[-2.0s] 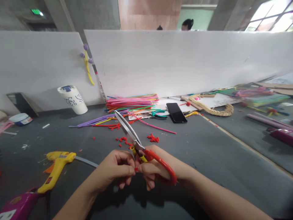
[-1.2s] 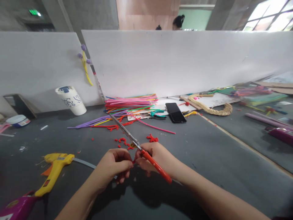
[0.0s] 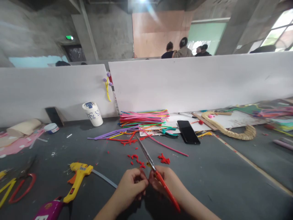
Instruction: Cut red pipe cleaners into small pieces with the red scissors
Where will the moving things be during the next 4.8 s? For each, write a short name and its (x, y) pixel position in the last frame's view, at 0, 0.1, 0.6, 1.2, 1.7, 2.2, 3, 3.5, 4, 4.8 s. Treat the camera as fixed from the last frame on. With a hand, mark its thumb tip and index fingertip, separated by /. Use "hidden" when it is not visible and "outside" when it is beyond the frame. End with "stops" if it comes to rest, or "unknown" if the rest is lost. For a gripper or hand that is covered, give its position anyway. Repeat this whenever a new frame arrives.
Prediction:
red-handled scissors: (153, 168) (152, 168) (161, 161) (160, 159) (160, 157) (159, 159) (159, 157) (155, 162) (152, 164) (159, 184)
short red pipe cleaner piece: (148, 180) (147, 180) (152, 169) (153, 169) (154, 167) (154, 168) (154, 167) hidden hidden hidden
tiny red pipe cleaner scrap: (108, 152) (108, 152) (115, 149) (122, 146) (129, 141) hidden hidden hidden hidden hidden
short red pipe cleaner piece: hidden hidden hidden hidden hidden hidden hidden (150, 175) (147, 177) (155, 201)
left hand: (147, 183)/(146, 185) (148, 182)/(146, 185) (109, 151)/(109, 153) (126, 148)/(127, 149) (134, 143)/(133, 139) (136, 144)/(140, 146) (127, 151)/(130, 151) (151, 172)/(153, 178) (149, 179)/(149, 182) (156, 196)/(153, 204)
right hand: (153, 184)/(153, 183) (153, 184)/(153, 183) (154, 170)/(157, 171) (157, 170)/(158, 170) (158, 169)/(159, 169) (159, 171)/(159, 170) (158, 169)/(159, 170) (155, 178)/(153, 178) (151, 181)/(149, 181) (160, 199)/(159, 199)

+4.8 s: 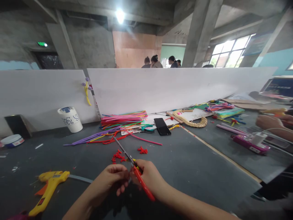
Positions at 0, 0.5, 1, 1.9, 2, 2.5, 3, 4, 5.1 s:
red-handled scissors: (134, 165) (133, 163) (137, 164) (138, 159) (137, 156) (142, 170) (138, 178) stops
short red pipe cleaner piece: (130, 178) (129, 175) (134, 176) (122, 160) (122, 158) (120, 160) (120, 163) stops
left hand: (130, 173)/(128, 180) (128, 174)/(127, 168) (132, 178)/(133, 179) (123, 160)/(122, 164) (123, 160)/(122, 164) (121, 161)/(120, 165) (121, 164)/(120, 167) (121, 167)/(122, 170) (121, 167)/(122, 169)
right hand: (134, 177)/(133, 177) (135, 176)/(132, 175) (139, 177)/(137, 176) (151, 168)/(146, 159) (149, 166)/(146, 160) (141, 187)/(150, 188) (137, 200)/(148, 197) (139, 205)/(147, 199) (137, 194)/(148, 198)

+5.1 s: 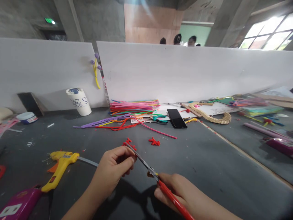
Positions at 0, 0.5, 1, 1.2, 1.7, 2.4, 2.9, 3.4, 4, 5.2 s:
red-handled scissors: (156, 177) (158, 165) (158, 159) (159, 159) (159, 159) (159, 159) (154, 174) (154, 176) (153, 176) (162, 156)
short red pipe cleaner piece: (135, 156) (133, 155) (151, 174) (150, 174) (150, 173) (144, 164) (135, 155) (134, 154) (134, 154) (151, 172)
left hand: (135, 158)/(136, 162) (135, 152)/(133, 157) (151, 176)/(149, 181) (148, 172)/(149, 175) (150, 171)/(149, 175) (144, 164)/(141, 168) (135, 157)/(134, 160) (134, 155)/(133, 160) (134, 156)/(133, 160) (153, 170)/(152, 179)
right hand: (154, 193)/(166, 199) (154, 174)/(164, 186) (154, 176)/(157, 178) (155, 176)/(157, 178) (154, 174)/(156, 176) (155, 176)/(162, 182) (152, 198)/(160, 199) (151, 198)/(158, 198) (149, 198)/(160, 199) (157, 174)/(157, 174)

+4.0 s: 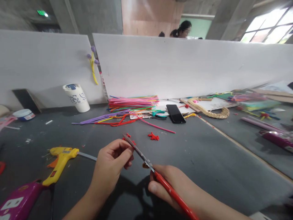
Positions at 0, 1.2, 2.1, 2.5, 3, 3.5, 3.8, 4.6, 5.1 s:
red-handled scissors: (152, 168) (160, 149) (160, 150) (161, 154) (160, 147) (150, 144) (149, 148) (149, 154) (154, 141)
short red pipe cleaner piece: (132, 147) (149, 164) (149, 163) (149, 163) (151, 163) (151, 157) (148, 156) (137, 152) (130, 150)
left hand: (133, 149)/(132, 153) (151, 162)/(150, 171) (147, 165)/(149, 170) (150, 166)/(148, 168) (148, 161)/(148, 167) (151, 165)/(153, 165) (153, 169)/(155, 169) unknown
right hand: (148, 188)/(158, 189) (155, 166)/(155, 166) (154, 166)/(153, 167) (154, 168)/(154, 168) (156, 164)/(154, 165) (153, 161)/(158, 161) (152, 165)/(157, 163) (159, 164)/(163, 166) (150, 154)/(160, 158)

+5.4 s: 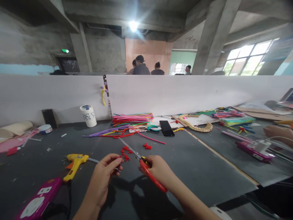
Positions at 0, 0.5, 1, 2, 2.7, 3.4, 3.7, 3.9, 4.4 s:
red-handled scissors: (140, 158) (138, 160) (136, 157) (137, 174) (143, 169) (140, 176) (140, 176) stops
short red pipe cleaner piece: (122, 159) (123, 162) (121, 153) (118, 163) stops
left hand: (121, 159)/(121, 159) (124, 162)/(122, 163) (121, 155)/(118, 154) (120, 164)/(118, 163) (121, 165)/(120, 164) stops
right hand: (142, 166)/(144, 170) (140, 170)/(145, 173) (133, 168)/(139, 168) (136, 188)/(143, 180) (139, 185)/(146, 181) (139, 190)/(146, 184) (139, 190)/(147, 187) (138, 191)/(147, 189) (137, 192)/(146, 190)

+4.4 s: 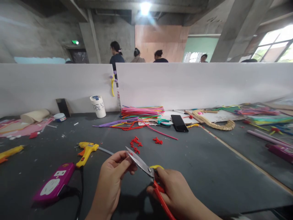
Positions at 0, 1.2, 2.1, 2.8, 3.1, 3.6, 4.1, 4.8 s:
red-handled scissors: (151, 173) (154, 152) (147, 151) (152, 154) (150, 166) (151, 169) (152, 170) (155, 163)
short red pipe cleaner piece: (130, 156) (146, 166) (144, 164) (137, 158) (132, 156) (131, 155) (131, 156) (135, 157)
left hand: (133, 157)/(133, 158) (148, 166)/(149, 169) (143, 165)/(144, 166) (139, 160)/(139, 159) (134, 157)/(133, 156) (134, 158)/(134, 159) stops
right hand: (149, 186)/(157, 185) (148, 165)/(149, 165) (145, 163)/(146, 163) (146, 165)/(153, 167) (147, 180)/(154, 174) (147, 183)/(158, 179) (146, 185)/(158, 182) (150, 176)/(159, 180)

